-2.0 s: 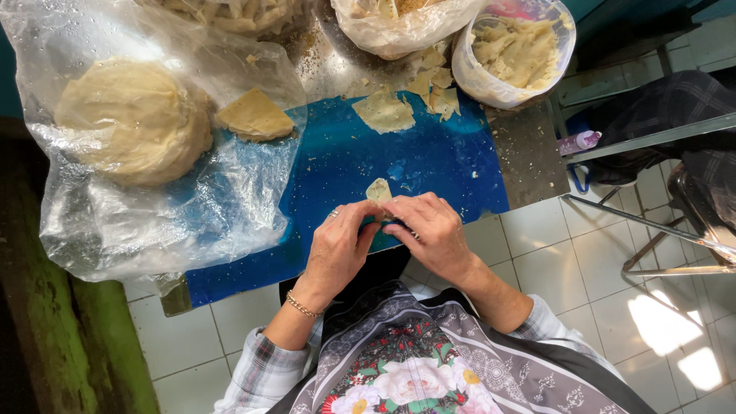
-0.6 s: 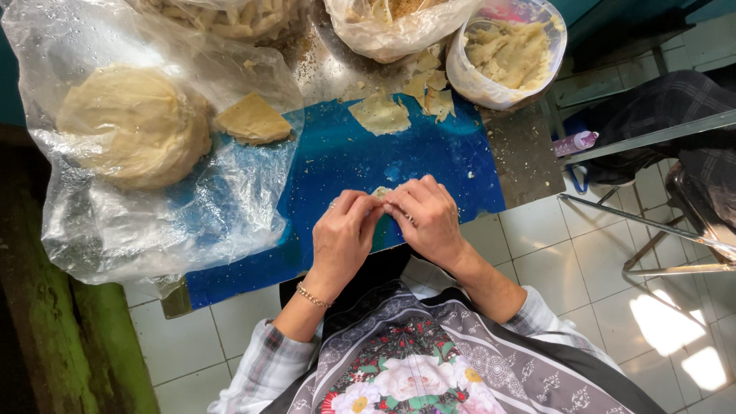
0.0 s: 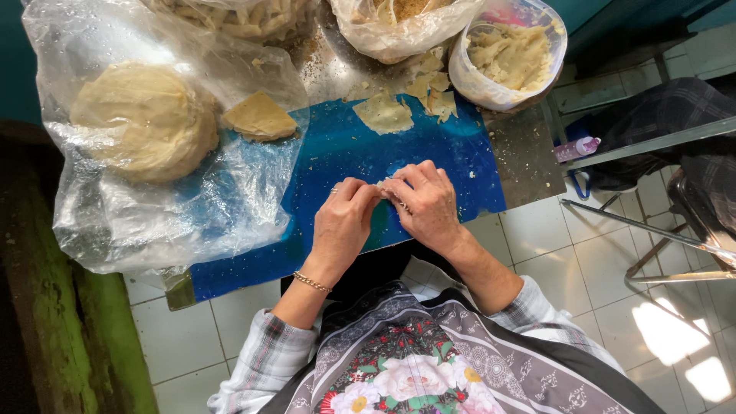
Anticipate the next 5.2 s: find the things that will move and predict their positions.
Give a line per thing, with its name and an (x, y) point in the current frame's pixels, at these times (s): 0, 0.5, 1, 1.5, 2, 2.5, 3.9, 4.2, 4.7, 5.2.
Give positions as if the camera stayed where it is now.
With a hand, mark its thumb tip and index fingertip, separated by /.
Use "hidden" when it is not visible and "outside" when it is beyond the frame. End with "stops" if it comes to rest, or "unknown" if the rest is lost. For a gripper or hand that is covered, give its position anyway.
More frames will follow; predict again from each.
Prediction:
small rolled pastry wrapper: (382, 191) (372, 162) hidden hidden hidden hidden hidden hidden hidden hidden
white plastic spoon: hidden outside outside (398, 0) outside hidden hidden hidden outside outside
wedge-shaped stack of wrappers: (259, 117) (259, 117) (259, 117) (259, 117) (259, 117) (259, 117) (351, 161) (361, 178) (363, 180) (366, 185)
left hand: (377, 199)/(377, 194) (346, 202)/(349, 187) (354, 209)/(357, 197) (359, 211)/(360, 200) (358, 212)/(360, 202) (358, 212)/(359, 201) (350, 173)/(353, 151) (359, 199)/(361, 171) (366, 199)/(364, 172) (353, 196)/(351, 170)
right hand: (389, 193)/(386, 186) (377, 169)/(368, 146) outside outside outside outside (367, 187)/(363, 161) (376, 196)/(377, 182) (382, 197)/(381, 185) (386, 132)/(387, 121)

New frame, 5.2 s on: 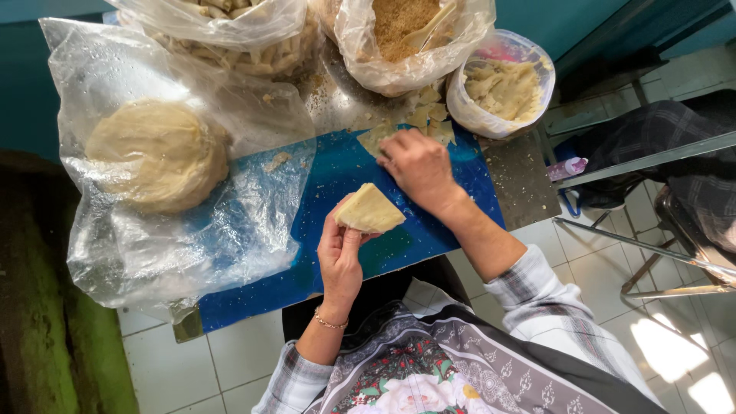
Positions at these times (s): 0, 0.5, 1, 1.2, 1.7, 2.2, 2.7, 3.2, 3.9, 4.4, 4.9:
ragged pastry wrapper: (378, 140) (402, 138) (386, 204) (386, 204) (390, 205) stops
wedge-shaped stack of wrappers: (369, 210) (332, 208) (266, 188) (270, 190) stops
left hand: (356, 221)/(354, 195) (323, 220)/(303, 181) (257, 189)/(243, 165) (260, 197)/(240, 167) (373, 233)/(374, 211) (373, 236)/(375, 215) stops
right hand: (386, 158)/(387, 147) (416, 155)/(409, 151) (448, 171)/(448, 151) (484, 128)/(489, 108) (497, 129)/(509, 115) (399, 195)/(388, 182) (413, 179)/(399, 172) (420, 188)/(405, 182) (414, 187)/(400, 182) (417, 189)/(402, 184) (427, 190)/(405, 178)

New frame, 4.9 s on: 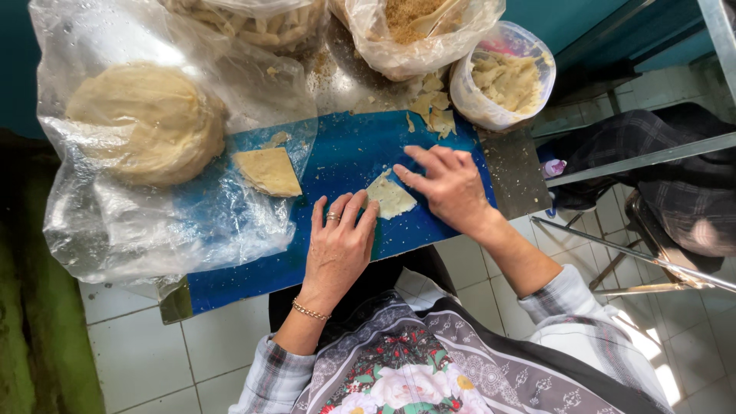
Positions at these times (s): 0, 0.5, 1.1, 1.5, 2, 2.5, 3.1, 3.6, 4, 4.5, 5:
white plastic spoon: (430, 21) (430, 21) (430, 21) (426, 23) (421, 25) (416, 27) (391, 198) (386, 202) (395, 132) (409, 18) (409, 18)
left hand: (370, 226)/(373, 203) (374, 229)/(373, 208) (379, 233)/(373, 211) (377, 233)/(373, 210) (374, 231)/(371, 210) (367, 227)/(366, 211) (365, 221)/(374, 202) (352, 221)/(359, 204) (360, 212)/(352, 203) (355, 210)/(348, 209) (372, 211)/(367, 204)
right hand: (422, 180)/(402, 166) (413, 212)/(387, 197) (443, 141)/(430, 126) (428, 14)/(432, 6) (424, 19)/(418, 25) (446, 22)/(438, 26) (404, 200)/(407, 195) (418, 207)/(407, 197) unknown

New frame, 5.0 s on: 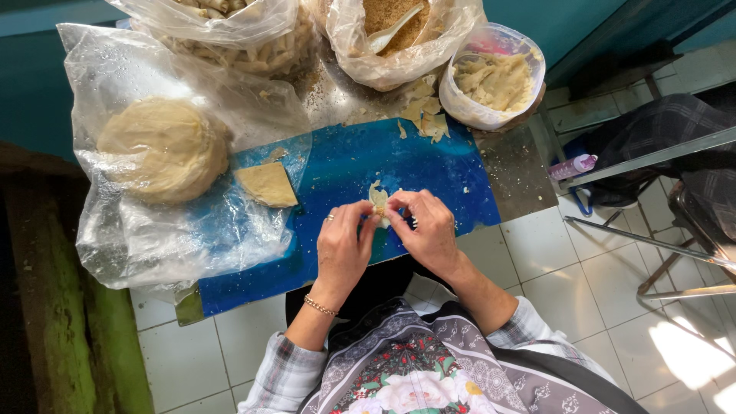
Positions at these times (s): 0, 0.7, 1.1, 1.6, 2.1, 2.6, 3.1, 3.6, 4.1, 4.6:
ragged pastry wrapper: (378, 207) (375, 200) (374, 198) (375, 196) (373, 189) (370, 172) hidden hidden hidden hidden
thin stack of wrappers: hidden hidden hidden hidden hidden hidden hidden hidden (340, 131) (365, 188)
left hand: (375, 218)/(369, 210) (370, 214)/(370, 211) (371, 211)/(367, 208) (364, 193)/(361, 192) (368, 194)/(368, 191) (360, 219)/(362, 206) (363, 237)/(360, 226) (300, 217)/(302, 205) (295, 190)/(292, 180) (367, 204)/(367, 196)
right hand: (389, 212)/(395, 201) (382, 210)/(387, 205) (382, 213)/(379, 207) (383, 205)/(384, 198) (386, 194)/(377, 187) (378, 181)/(374, 168) unknown

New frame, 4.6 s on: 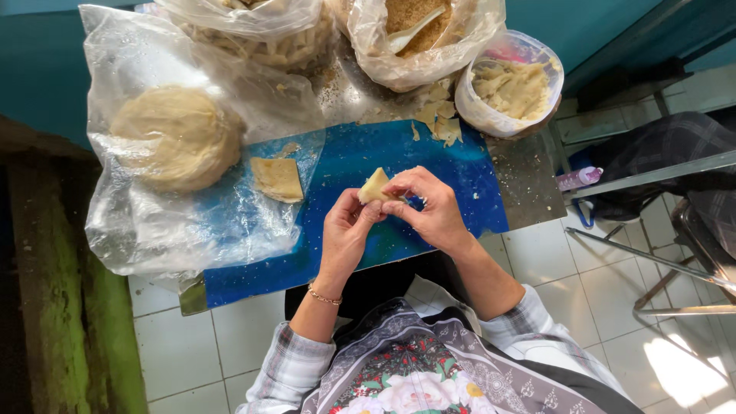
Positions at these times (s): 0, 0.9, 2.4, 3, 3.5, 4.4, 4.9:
thin stack of wrappers: (374, 187) (362, 203) (353, 207) (368, 208) (378, 210) (362, 208) (372, 204)
left hand: (375, 204)/(375, 196) (365, 207)/(360, 204) (353, 209)/(350, 204) (375, 211)/(369, 206) (382, 216)/(374, 211) (364, 212)/(357, 206) (379, 219)/(377, 201)
right hand: (386, 204)/(389, 188) (407, 168)/(406, 162) (433, 172)/(426, 166) (422, 193)/(409, 186) (398, 209)/(393, 205) (408, 213)/(402, 202) (385, 221)/(387, 208)

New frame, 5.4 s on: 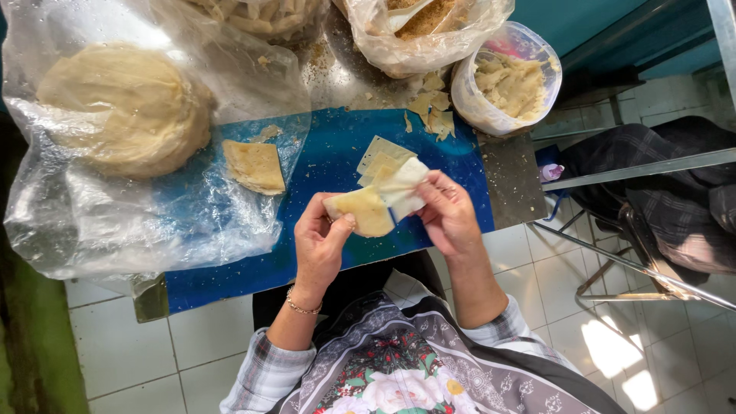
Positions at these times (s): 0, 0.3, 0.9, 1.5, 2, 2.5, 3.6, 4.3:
thin stack of wrappers: (360, 212) (337, 201) (367, 206) (361, 212) (345, 204) (370, 219) (252, 168) (252, 168)
thin pastry wrapper: (405, 187) (388, 197) hidden hidden (394, 197) stops
thin pastry wrapper: hidden hidden hidden (390, 200) (395, 215) hidden (397, 217) (397, 217)
left hand: (350, 215)/(348, 203) (332, 208)/(328, 197) (366, 215)/(366, 205) (348, 210)/(352, 209) (333, 208)/(337, 207) (363, 217)/(366, 211) stops
right hand: (425, 186)/(418, 181) (408, 209)/(406, 199) (378, 227)/(384, 208) (406, 194)/(401, 187) (398, 236)/(392, 224) (370, 233)/(378, 207) (409, 4)/outside unknown

